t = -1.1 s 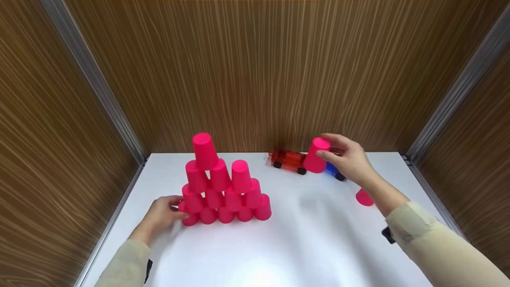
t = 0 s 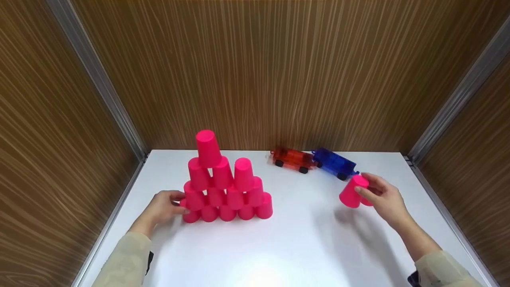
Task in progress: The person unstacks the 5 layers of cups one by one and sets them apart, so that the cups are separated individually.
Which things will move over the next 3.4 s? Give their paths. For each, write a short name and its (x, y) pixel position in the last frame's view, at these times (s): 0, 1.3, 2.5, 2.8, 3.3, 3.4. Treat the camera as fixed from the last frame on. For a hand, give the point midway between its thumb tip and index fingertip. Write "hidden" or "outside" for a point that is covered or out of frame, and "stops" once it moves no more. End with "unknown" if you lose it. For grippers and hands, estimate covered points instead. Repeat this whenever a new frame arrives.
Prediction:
pink plastic cup: (353, 192) (379, 210) stops
right hand: (363, 178) (389, 199) (398, 186) (392, 168) (332, 140) unknown

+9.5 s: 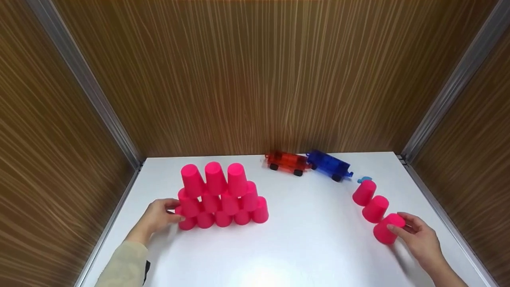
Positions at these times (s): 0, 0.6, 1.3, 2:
right hand: (397, 216) (395, 217) (396, 215) (369, 164)

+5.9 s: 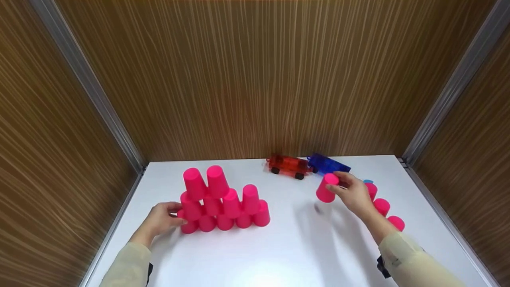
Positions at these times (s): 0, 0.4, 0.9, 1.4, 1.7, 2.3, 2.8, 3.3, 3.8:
pink plastic cup: (327, 188) (335, 193) (341, 195) (341, 196) (342, 195) (341, 191) (343, 194) stops
right hand: (334, 176) (343, 182) (348, 184) (349, 185) (346, 183) (347, 182) (347, 186) (349, 184) (319, 162)

